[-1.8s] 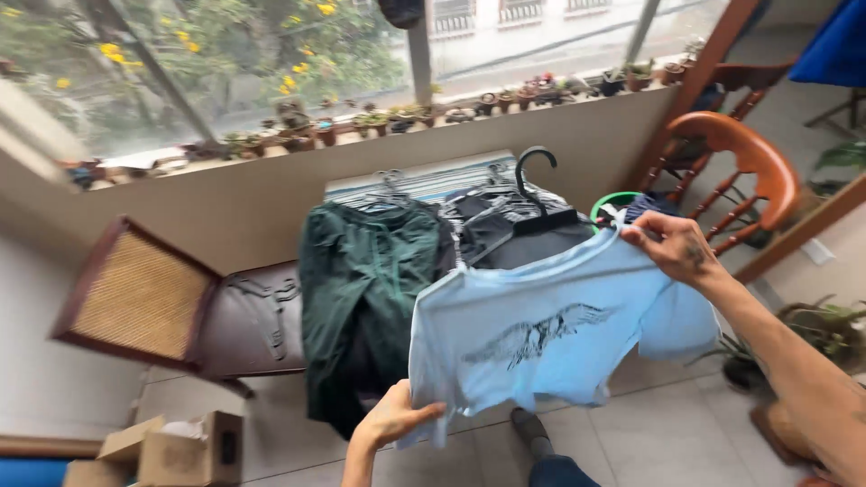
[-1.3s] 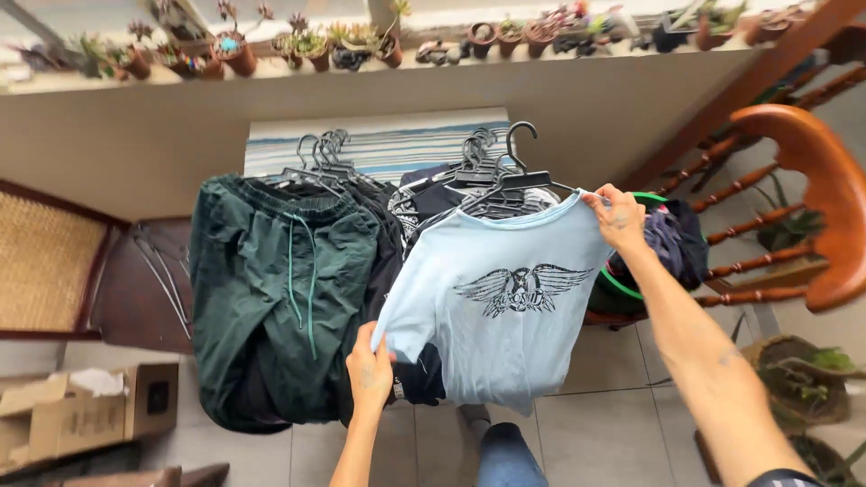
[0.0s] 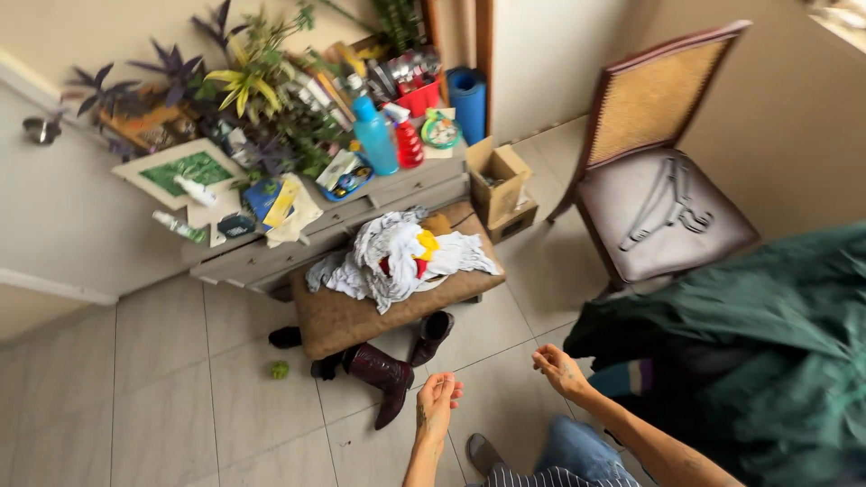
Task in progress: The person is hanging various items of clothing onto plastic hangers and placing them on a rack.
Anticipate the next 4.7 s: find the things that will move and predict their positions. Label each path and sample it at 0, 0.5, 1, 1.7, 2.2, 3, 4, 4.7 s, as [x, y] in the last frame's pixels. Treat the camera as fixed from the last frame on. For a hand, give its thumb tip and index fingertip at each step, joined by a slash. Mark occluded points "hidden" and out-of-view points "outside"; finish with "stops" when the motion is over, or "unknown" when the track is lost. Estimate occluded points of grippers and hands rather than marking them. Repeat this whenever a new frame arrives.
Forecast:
yellow polo shirt: [426, 245] [426, 245] [426, 245] [426, 245] [426, 245] [426, 245] [367, 142] [389, 206]
mustard brown garment: [436, 225] [436, 225] [436, 225] [436, 225] [424, 217] [440, 196] [454, 216] [454, 216]
crumpled pale grey garment: [383, 253] [383, 253] [383, 253] [388, 245] [364, 234] [373, 232] [355, 251] [355, 251]
left hand: [450, 375]/[457, 378] [422, 371]/[428, 373] unknown
right hand: [533, 351]/[536, 354] [431, 286]/[437, 286] [442, 236]/[464, 222] [437, 236]/[458, 216] [433, 225]/[452, 228] [418, 227]/[422, 204] [361, 103]/[355, 93] [581, 102]/[579, 112]

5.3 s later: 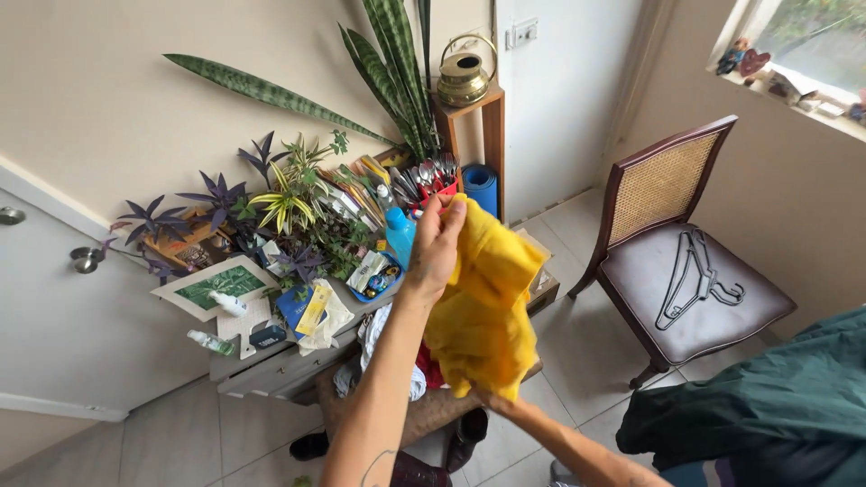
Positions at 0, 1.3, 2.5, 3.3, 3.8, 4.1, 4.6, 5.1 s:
yellow polo shirt: [483, 300] [587, 328] [567, 336] [541, 367] [552, 335] [531, 334] [554, 336] [504, 324]
left hand: [457, 202]/[464, 206] [497, 305]/[509, 304] [600, 307]/[596, 306] [524, 364]/[512, 340] [547, 286]/[550, 288] [519, 317]/[514, 298] [525, 292]/[548, 292] [476, 282]/[494, 282]
right hand: [459, 352]/[472, 326] [666, 327]/[651, 328] [604, 326]/[636, 289] [527, 317]/[508, 304] [556, 293]/[554, 287] [547, 293]/[540, 294] [549, 295]/[550, 266] [566, 359]/[566, 346]

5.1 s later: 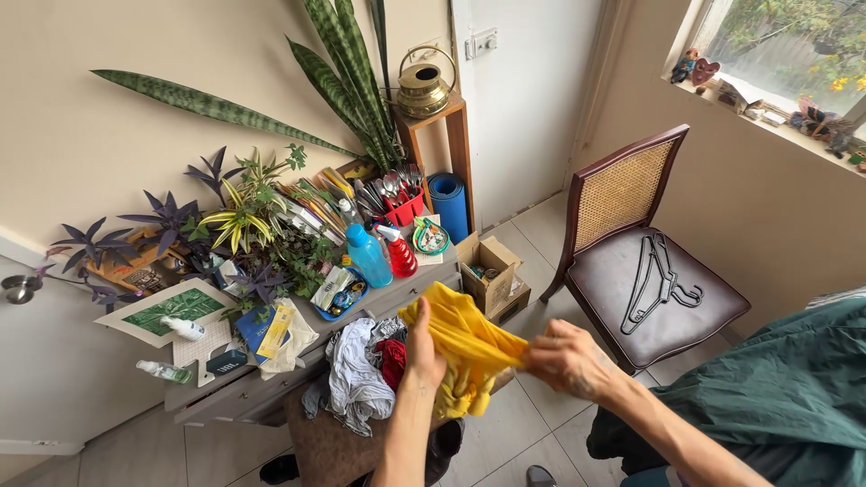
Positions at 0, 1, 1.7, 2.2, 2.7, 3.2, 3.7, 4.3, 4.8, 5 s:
yellow polo shirt: [463, 345] [474, 346] [502, 306] [476, 373] [517, 319] [499, 333] [491, 383] [518, 347] [508, 341] [514, 354]
left hand: [433, 302]/[454, 300] [396, 323]/[381, 326] [483, 296]/[488, 299] [460, 294]/[469, 299] [511, 364]/[490, 346] [477, 267]/[493, 278] [485, 333]/[478, 295] [466, 291]/[477, 298] [501, 319]/[497, 309] [508, 344]/[499, 319]
right hand: [525, 378]/[525, 364] [496, 276]/[524, 273] [555, 215]/[590, 184] [497, 344]/[502, 335] [507, 243]/[498, 256] [495, 338]/[492, 314] [489, 317]/[472, 318] [532, 323]/[493, 290] [537, 293]/[512, 299] [526, 297]/[498, 304]

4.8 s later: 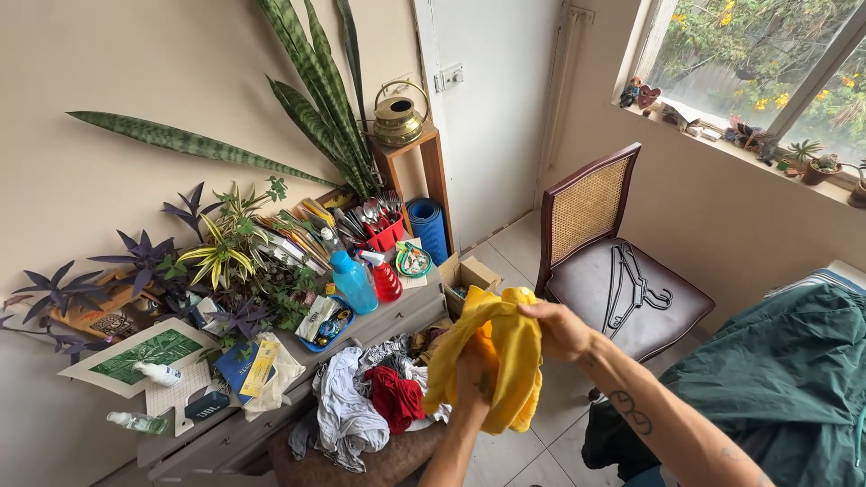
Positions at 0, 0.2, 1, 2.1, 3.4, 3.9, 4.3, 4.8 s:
yellow polo shirt: [498, 354] [505, 366] [489, 397] [508, 376] [539, 331] [565, 356] [520, 338] [489, 360]
left hand: [489, 334]/[484, 325] [497, 359]/[487, 335] [498, 371]/[492, 358] [426, 378]/[421, 368] [512, 389]/[512, 387] [472, 332]/[485, 337] [409, 351]/[411, 352] [373, 314]/[371, 315]
right hand: [522, 303]/[499, 312] [513, 308]/[487, 317] [530, 356]/[515, 359] [573, 336]/[552, 338] [577, 299]/[545, 296] [629, 279]/[599, 280] [612, 294]/[598, 296] [557, 303]/[548, 309]

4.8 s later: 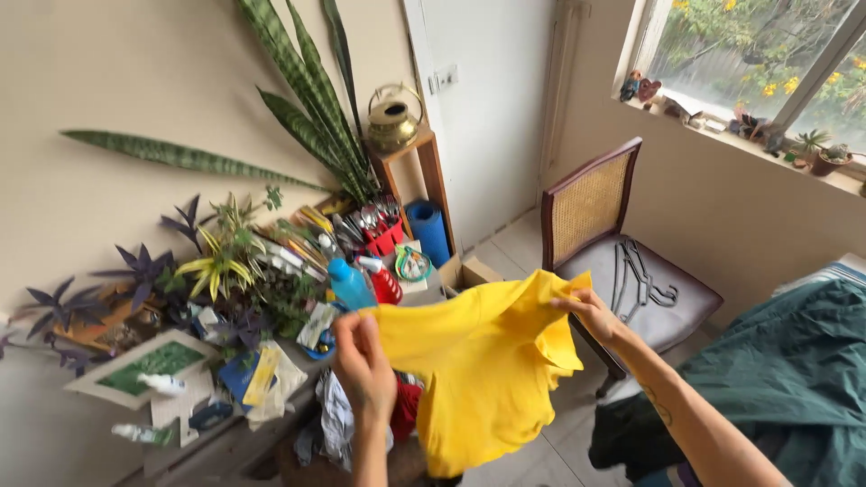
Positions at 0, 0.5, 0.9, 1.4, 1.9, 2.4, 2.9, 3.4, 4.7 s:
yellow polo shirt: [484, 363] [504, 370] [476, 404] [501, 409] [492, 404] [463, 375] [527, 376] [540, 315] [522, 345]
black plastic hanger: [632, 277] [632, 277] [632, 277] [632, 277] [632, 277] [632, 277] [632, 277] [632, 277] [659, 180]
left hand: [365, 319]/[363, 320] [471, 341]/[475, 341] [431, 340]/[448, 342] [460, 401]/[447, 374] [450, 364]/[450, 363] [439, 347]/[437, 355] [494, 338]/[489, 339] [523, 318]/[520, 320] [531, 307]/[528, 297]
right hand: [555, 301]/[546, 308] [506, 351]/[500, 327] [513, 365]/[505, 372] [471, 343]/[465, 356] [531, 383]/[507, 330] [518, 329]/[513, 312] [566, 362]/[550, 340] [620, 326]/[625, 331] [508, 332]/[512, 324]

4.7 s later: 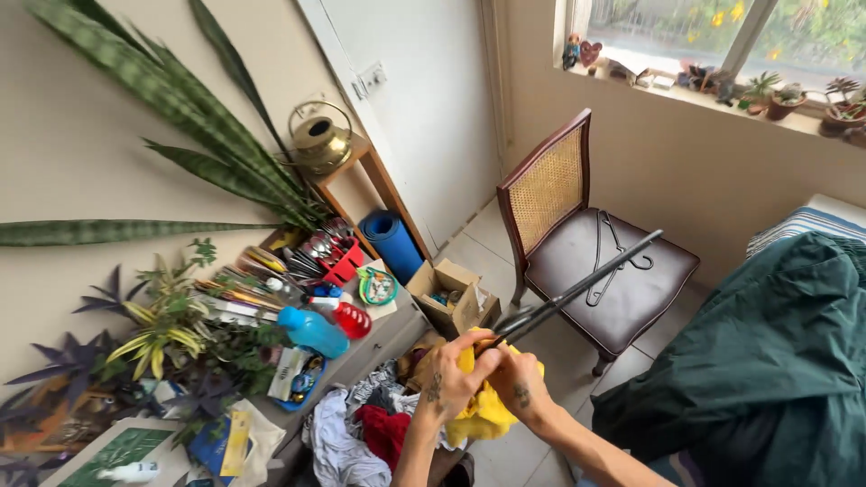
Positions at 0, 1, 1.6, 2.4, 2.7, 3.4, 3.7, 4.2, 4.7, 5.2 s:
yellow polo shirt: [490, 395] [473, 421] [539, 361] [505, 410] [482, 429] [494, 423] [491, 437] [487, 446] [485, 424] [486, 433]
black plastic hanger: [562, 298] [446, 328] [439, 328] [490, 346] [461, 371] [448, 382] [472, 385] [470, 396] [516, 354] [511, 342]
left hand: [492, 349]/[490, 333] [404, 405]/[403, 405] [459, 387]/[470, 385] [470, 399]/[459, 392] [458, 392]/[449, 402] [430, 411]/[422, 415] [451, 402]/[442, 403] [423, 409]/[420, 394] [372, 418]/[376, 420] [361, 440]/[342, 432]
right hand: [482, 364]/[484, 354] [493, 371]/[490, 336] [487, 300]/[475, 302] [537, 294]/[521, 287] [506, 322]/[487, 298] [551, 280]/[537, 265] [506, 355]/[498, 339] [489, 398]/[475, 387] [539, 348]/[518, 340] [527, 346]/[517, 329]

